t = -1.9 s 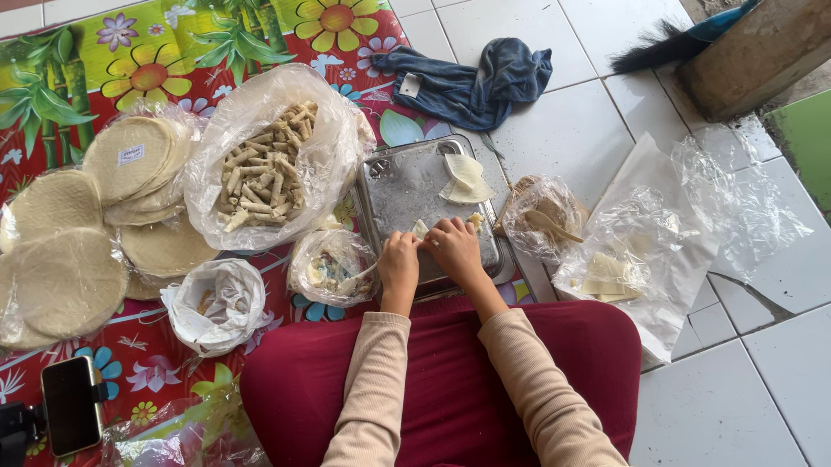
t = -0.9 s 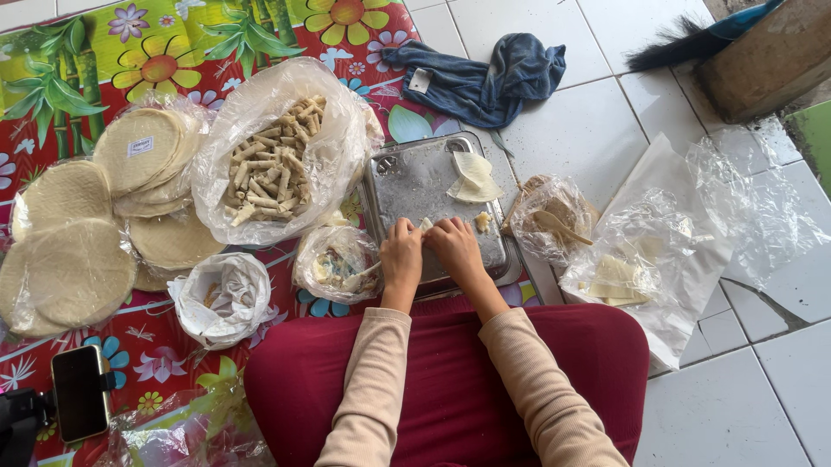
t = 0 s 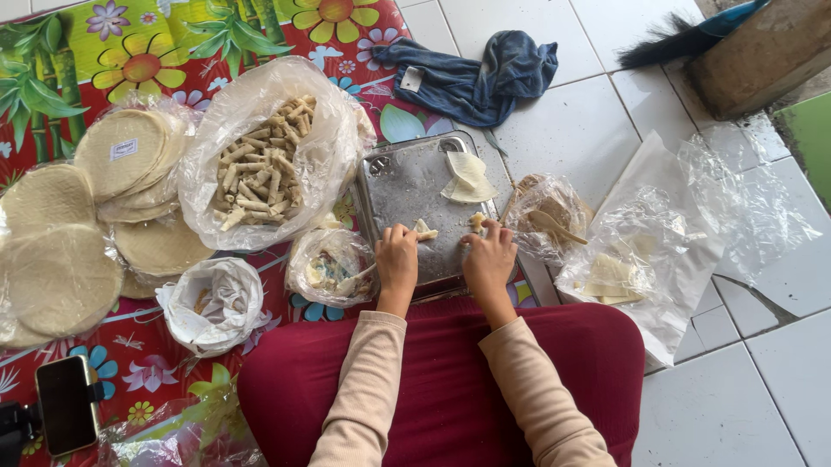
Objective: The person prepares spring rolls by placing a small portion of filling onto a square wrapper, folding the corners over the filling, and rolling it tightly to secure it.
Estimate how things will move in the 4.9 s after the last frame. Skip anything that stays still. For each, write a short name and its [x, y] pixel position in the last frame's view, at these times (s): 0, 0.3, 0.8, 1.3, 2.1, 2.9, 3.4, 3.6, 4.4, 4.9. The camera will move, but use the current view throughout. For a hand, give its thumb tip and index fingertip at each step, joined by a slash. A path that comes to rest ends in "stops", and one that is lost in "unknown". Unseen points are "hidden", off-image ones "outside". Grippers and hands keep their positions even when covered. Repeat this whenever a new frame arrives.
small spring roll: [423, 232] [419, 234] [425, 235] [421, 232] [418, 230] [402, 203] [402, 204] [406, 205] [259, 220] [259, 220]
triangular pastry wrapper: [466, 175] [466, 175] [466, 175] [466, 175] [466, 175] [466, 175] [466, 175] [466, 175] [460, 190] [403, 211]
left hand: [414, 239]/[415, 238] [415, 238]/[416, 236] [417, 241]/[415, 238] [416, 234]/[416, 228] [416, 231]/[414, 226] [392, 216]/[405, 220] [391, 216]/[407, 219] [394, 216]/[411, 226] [338, 203]/[341, 199] [393, 213]/[399, 214]
right hand: [475, 248]/[464, 243] [445, 237]/[417, 225] [455, 231]/[441, 229] [426, 234]/[432, 231] [420, 232]/[423, 228] [439, 236]/[403, 211] [433, 245]/[404, 210] [433, 235]/[417, 211] [471, 192]/[477, 188] [412, 221]/[409, 204]

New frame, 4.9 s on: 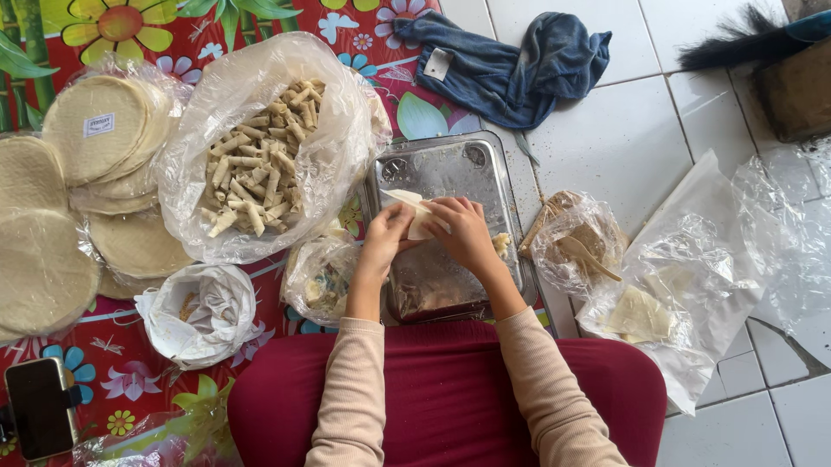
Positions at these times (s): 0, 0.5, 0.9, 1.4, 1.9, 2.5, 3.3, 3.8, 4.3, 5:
triangular pastry wrapper: [418, 214] [434, 180] [422, 192] [428, 184] [426, 173] stops
triangular pastry wrapper: hidden [421, 220] [375, 212] [387, 218] [416, 226] [435, 210] hidden hidden hidden [433, 193]
triangular pastry wrapper: hidden [417, 233] [375, 223] [392, 231] [390, 227] [398, 226] [422, 206] [398, 227] [400, 232] [424, 217]
left hand: [406, 211]/[411, 208] [407, 221]/[400, 205] [361, 208]/[357, 199] [371, 215]/[379, 209] [389, 216]/[397, 208] [388, 223]/[380, 197] [401, 216]/[395, 200] [353, 197]/[389, 185] [383, 226]/[391, 203] [416, 224]/[415, 221]
right hand: [427, 225]/[426, 205] [458, 198]/[452, 184] [456, 209]/[434, 189] [451, 199]/[446, 169] [430, 217]/[425, 212] [449, 203]/[453, 190] [435, 210]/[434, 195] [423, 222]/[414, 209] [421, 252]/[411, 222] [440, 227]/[439, 228]

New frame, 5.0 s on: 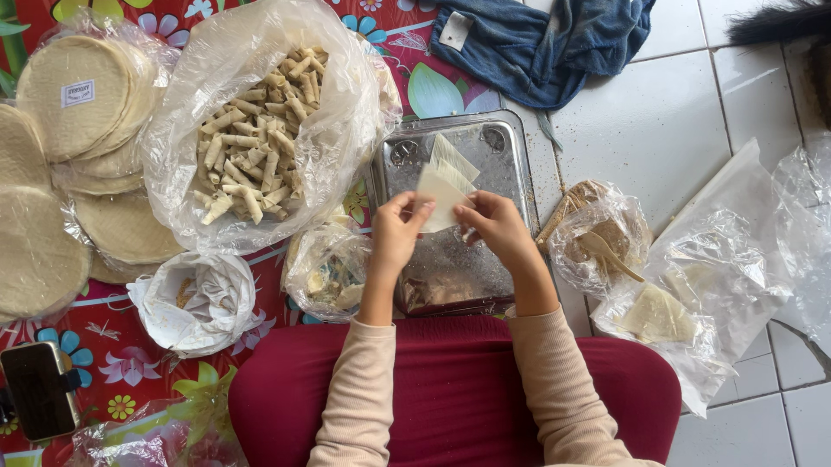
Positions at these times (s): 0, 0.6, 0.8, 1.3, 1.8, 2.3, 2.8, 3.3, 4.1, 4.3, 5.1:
triangular pastry wrapper: [440, 198] [457, 208] [458, 204] [455, 200] [452, 198] [453, 197] [450, 194] [466, 205] stops
left hand: [431, 206]/[429, 202] [433, 192]/[423, 186] [438, 185]/[427, 181] [425, 171]/[421, 161] [427, 169]/[419, 167] [432, 188]/[420, 184] [425, 183]/[422, 179] [397, 202]/[396, 195] [394, 242]/[389, 226] [398, 247]/[390, 230] [406, 253]/[400, 234]
right hand: [457, 212]/[456, 211] [485, 204]/[496, 195] [481, 173]/[490, 167] [485, 172]/[490, 171] [467, 200]/[481, 181] [461, 225]/[454, 203] [461, 222]/[450, 206] [613, 287]/[602, 284] [687, 286]/[692, 257] [708, 295]/[729, 290] [708, 323]/[718, 296]

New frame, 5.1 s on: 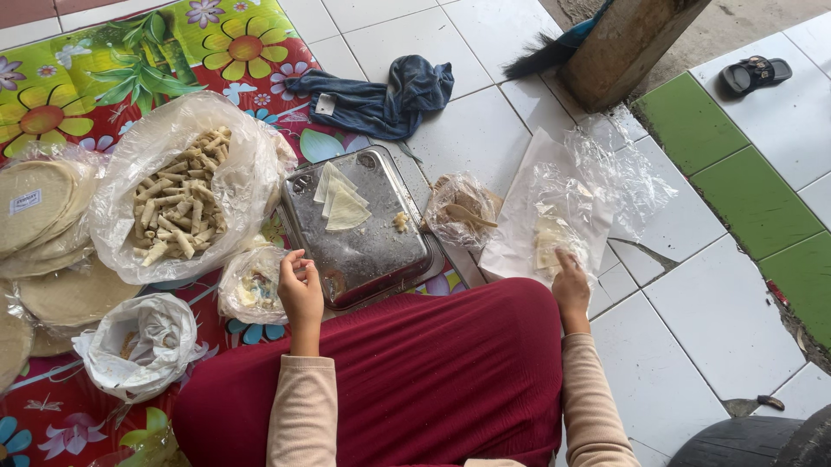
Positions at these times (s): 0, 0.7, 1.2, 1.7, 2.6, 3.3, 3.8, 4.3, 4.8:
triangular pastry wrapper: hidden [553, 248] [577, 263] [382, 256] [355, 223] [352, 234] stops
left hand: [311, 264]/[303, 251] [312, 265]/[305, 253] [316, 263]/[310, 251] [378, 259]/[381, 256] [353, 233]/[356, 218] [353, 241]/[345, 232] [352, 244]/[346, 235] [353, 242]/[346, 231] [350, 246]/[349, 238]
right hand: [561, 268]/[558, 247] [558, 256]/[556, 254] [572, 258]/[575, 256] [391, 243]/[388, 239] [378, 209]/[369, 201] [376, 239]/[352, 221] [371, 233]/[351, 213] [388, 236]/[349, 227] [387, 236]/[351, 220]

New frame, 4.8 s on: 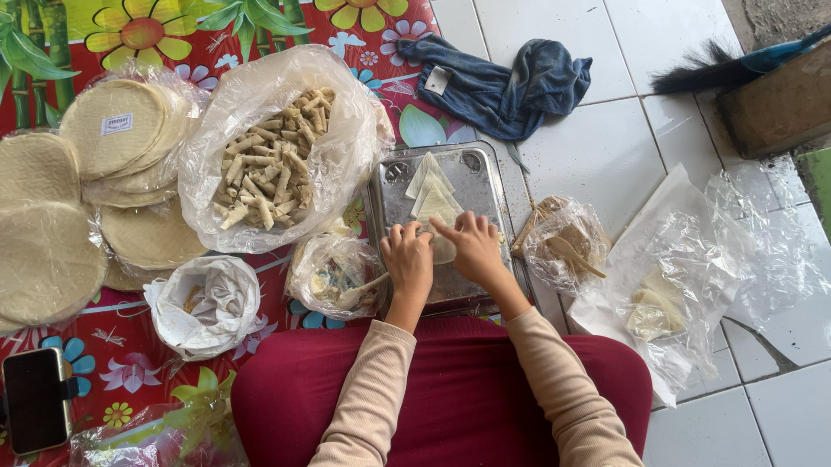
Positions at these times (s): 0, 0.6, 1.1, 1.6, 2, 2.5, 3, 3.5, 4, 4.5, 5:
triangular pastry wrapper: [434, 188] [434, 188] [434, 188] [434, 188] [436, 195] [447, 187] [468, 190] [456, 177] [442, 180] [447, 178] [440, 173]
left hand: [429, 244]/[430, 236] [427, 240]/[430, 234] [429, 244]/[422, 222] [406, 214]/[395, 203] [419, 202]/[416, 202] [433, 195]/[439, 187] [424, 208]/[418, 195] [431, 212]/[432, 207] [436, 213]/[432, 208] stops
right hand: [471, 243]/[436, 217] [449, 214]/[430, 185] [493, 208]/[480, 177] [542, 243]/[549, 219] [453, 218]/[454, 194] [460, 192]/[460, 184] [483, 191]/[487, 190] [473, 180]/[470, 174] [460, 184]/[461, 181] [457, 205]/[454, 187] [443, 198]/[444, 193]

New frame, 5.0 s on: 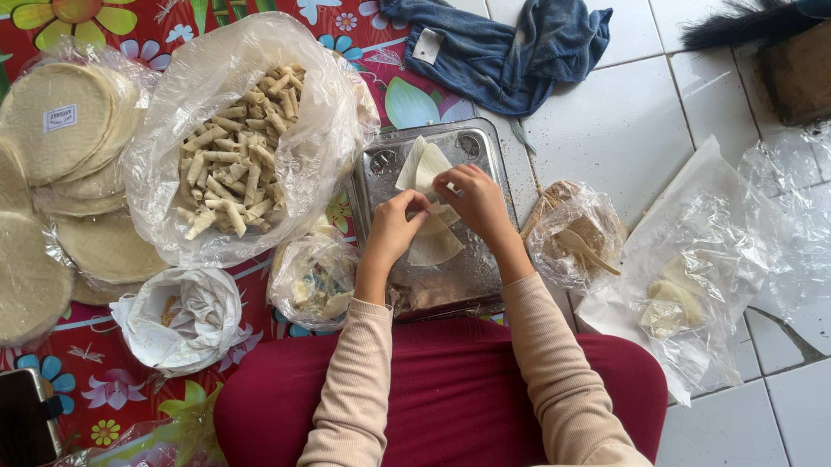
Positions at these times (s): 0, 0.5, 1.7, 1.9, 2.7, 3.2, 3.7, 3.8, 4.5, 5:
triangular pastry wrapper: [434, 169] [428, 173] [442, 215] stops
left hand: [427, 213]/[425, 203] [427, 208]/[424, 200] [407, 197]/[392, 174] [352, 203]/[337, 185] [367, 249]/[355, 233] [384, 244]/[372, 228] [390, 241]/[378, 224] stops
right hand: [438, 190]/[440, 184] [441, 198]/[431, 188] [564, 228]/[557, 216] [647, 312]/[631, 306] [654, 301]/[669, 298] [688, 296]/[712, 287] [694, 295]/[713, 301] [693, 296]/[705, 300] [680, 296]/[706, 295] [680, 295]/[699, 297]

